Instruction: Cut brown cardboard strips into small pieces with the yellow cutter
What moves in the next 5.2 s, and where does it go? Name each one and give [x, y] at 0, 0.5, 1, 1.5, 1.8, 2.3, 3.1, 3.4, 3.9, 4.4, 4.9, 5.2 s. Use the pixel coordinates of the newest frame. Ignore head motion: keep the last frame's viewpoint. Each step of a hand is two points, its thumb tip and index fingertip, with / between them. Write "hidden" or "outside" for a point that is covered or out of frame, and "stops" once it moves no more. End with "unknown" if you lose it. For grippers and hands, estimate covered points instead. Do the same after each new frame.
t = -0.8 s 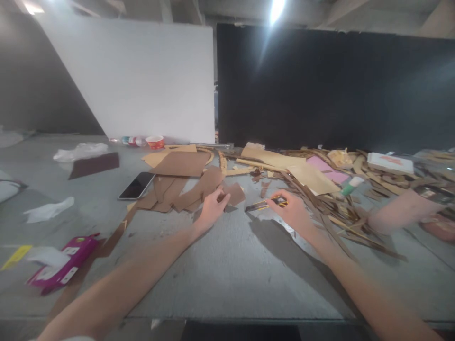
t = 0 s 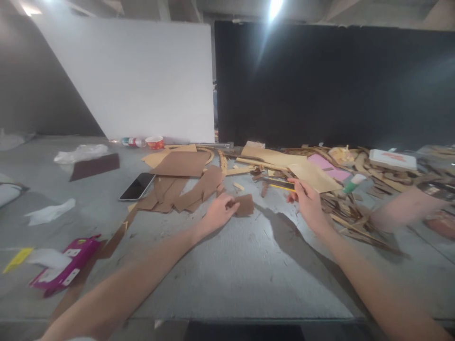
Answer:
yellow utility cutter: [280, 186] [263, 197] [260, 194] stops
left hand: [238, 204]/[232, 209] [238, 202]/[234, 205] [246, 208]/[243, 208] [245, 207]/[246, 201] [244, 206]/[246, 202] [242, 204]/[241, 206] [250, 211]/[248, 209] [247, 208]/[250, 211] [250, 214]/[250, 211] [249, 212]/[250, 214] stops
right hand: [295, 181]/[287, 183] [275, 198]/[269, 195] [259, 205]/[259, 210] [258, 206]/[260, 214] [258, 207]/[259, 213] [256, 212]/[255, 207] [256, 211]/[257, 215] [255, 213]/[256, 218] [255, 210]/[257, 216] stops

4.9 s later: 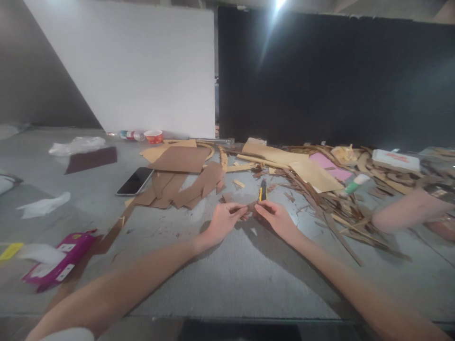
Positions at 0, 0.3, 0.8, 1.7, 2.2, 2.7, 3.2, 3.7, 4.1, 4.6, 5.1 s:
left hand: [249, 207]/[249, 212] [249, 207]/[248, 210] [251, 210]/[250, 209] [250, 205]/[249, 212] [251, 207]/[250, 215] [252, 207]/[251, 215] [251, 212]/[249, 224] [251, 208]/[246, 221] [248, 206]/[244, 218] [245, 211]/[245, 220] [246, 232]/[250, 217]
right hand: [255, 206]/[255, 211] [254, 206]/[255, 213] [256, 206]/[255, 213] [257, 204]/[260, 217] [257, 204]/[259, 217] [255, 206]/[258, 219] [248, 216]/[256, 226] [249, 217]/[259, 230] [251, 218]/[257, 228] [252, 215]/[259, 224] [254, 214]/[259, 221]

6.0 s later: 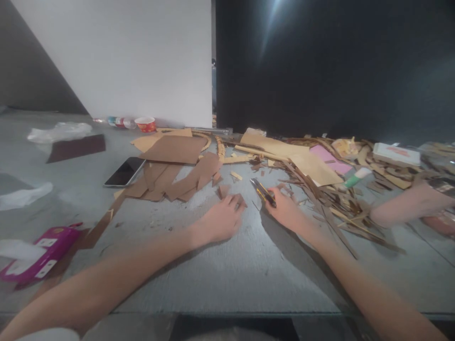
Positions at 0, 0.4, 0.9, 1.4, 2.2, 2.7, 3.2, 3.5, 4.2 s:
yellow utility cutter: [264, 193] [258, 198] [252, 199] [251, 203] [249, 203] [251, 205] [258, 213] [267, 201] [259, 191]
small brown cardboard piece: [240, 202] [239, 201] [236, 194] [235, 194] [236, 193] [235, 194] [236, 195] [235, 194] [238, 203]
left hand: [240, 219]/[244, 209] [239, 219]/[243, 213] [234, 207]/[242, 200] [235, 208]/[241, 204] [235, 205]/[241, 201] [233, 205]/[240, 201] [233, 205]/[235, 206] [232, 205]/[237, 205] [241, 207]/[237, 202]
right hand: [269, 202]/[266, 193] [264, 208]/[257, 191] [258, 209]/[252, 195] [256, 212]/[249, 197] [253, 210]/[246, 194] [255, 211]/[247, 197] [264, 220]/[253, 204] [270, 209]/[259, 194] [260, 201]/[256, 191]

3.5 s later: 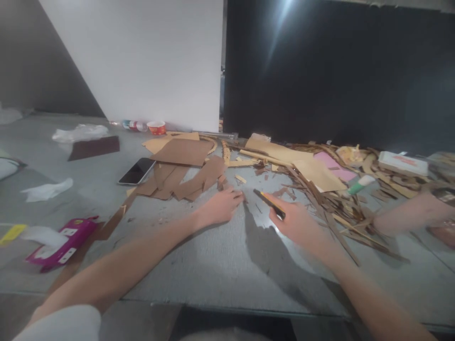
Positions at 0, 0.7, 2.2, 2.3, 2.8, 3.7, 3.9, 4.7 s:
yellow utility cutter: [270, 203] [262, 194] stops
small brown cardboard piece: [240, 196] [242, 204] [240, 208] [240, 207] [249, 204] [249, 206] [248, 205] [247, 198]
long brown cardboard strips: [197, 182] [197, 182] [197, 182] [197, 182] [197, 182] [197, 182] [197, 182] [202, 172]
left hand: [236, 206]/[241, 207] [244, 209]/[241, 203] [253, 211]/[242, 221] [253, 209]/[243, 219] [249, 201]/[245, 212] [248, 205]/[247, 213] [238, 199]/[243, 191] [208, 181]/[203, 173]
right hand: [273, 211]/[263, 196] [263, 203]/[260, 194] [267, 198]/[261, 200] [265, 199]/[259, 202] [257, 209]/[255, 209] [255, 208]/[257, 215] [256, 205]/[257, 212] [249, 207]/[243, 189]

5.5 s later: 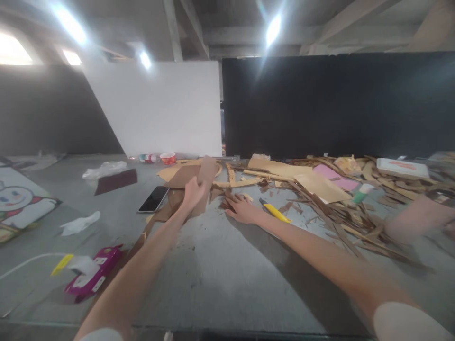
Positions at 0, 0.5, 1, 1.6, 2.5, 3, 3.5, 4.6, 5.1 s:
long brown cardboard strips: [203, 186] [244, 216] [256, 234] [268, 230] [267, 238] [257, 241] [247, 242] stops
long brown cardboard strip: hidden hidden [241, 243] [248, 218] [201, 189] [197, 198] stops
left hand: [206, 184]/[203, 184] [251, 204]/[252, 205] [254, 212]/[254, 215] [255, 210]/[256, 210] [213, 185]/[209, 189] [262, 221]/[263, 219] [262, 219]/[264, 228] [262, 234]/[266, 231] [263, 237]/[269, 234]
right hand: [226, 211]/[223, 201] [256, 204]/[250, 208] [260, 207]/[258, 207] [270, 200]/[269, 205] [268, 205]/[269, 216] [262, 208]/[264, 216] [265, 204]/[263, 209] [266, 204]/[265, 210] [268, 209]/[269, 212]

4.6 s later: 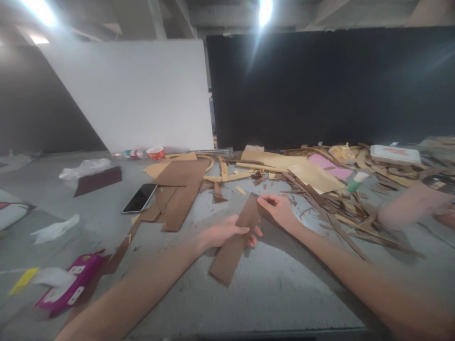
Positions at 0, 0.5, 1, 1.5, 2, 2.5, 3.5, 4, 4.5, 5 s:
long brown cardboard strips: [237, 241] [237, 244] [231, 241] [226, 218] stops
left hand: [255, 231]/[259, 227] [256, 235]/[262, 230] [249, 234]/[254, 229] [250, 229]/[254, 223] [251, 224]/[255, 221] [246, 225]/[251, 224] [243, 227]/[255, 217] [238, 232]/[255, 218] stops
right hand: [259, 199]/[258, 204] [261, 204]/[262, 207] [263, 208]/[266, 214] [264, 212]/[264, 219] [261, 220]/[264, 227] [258, 225]/[263, 230] [260, 227]/[266, 236] [261, 228]/[265, 237] [258, 224]/[260, 229] [270, 218]/[277, 229]

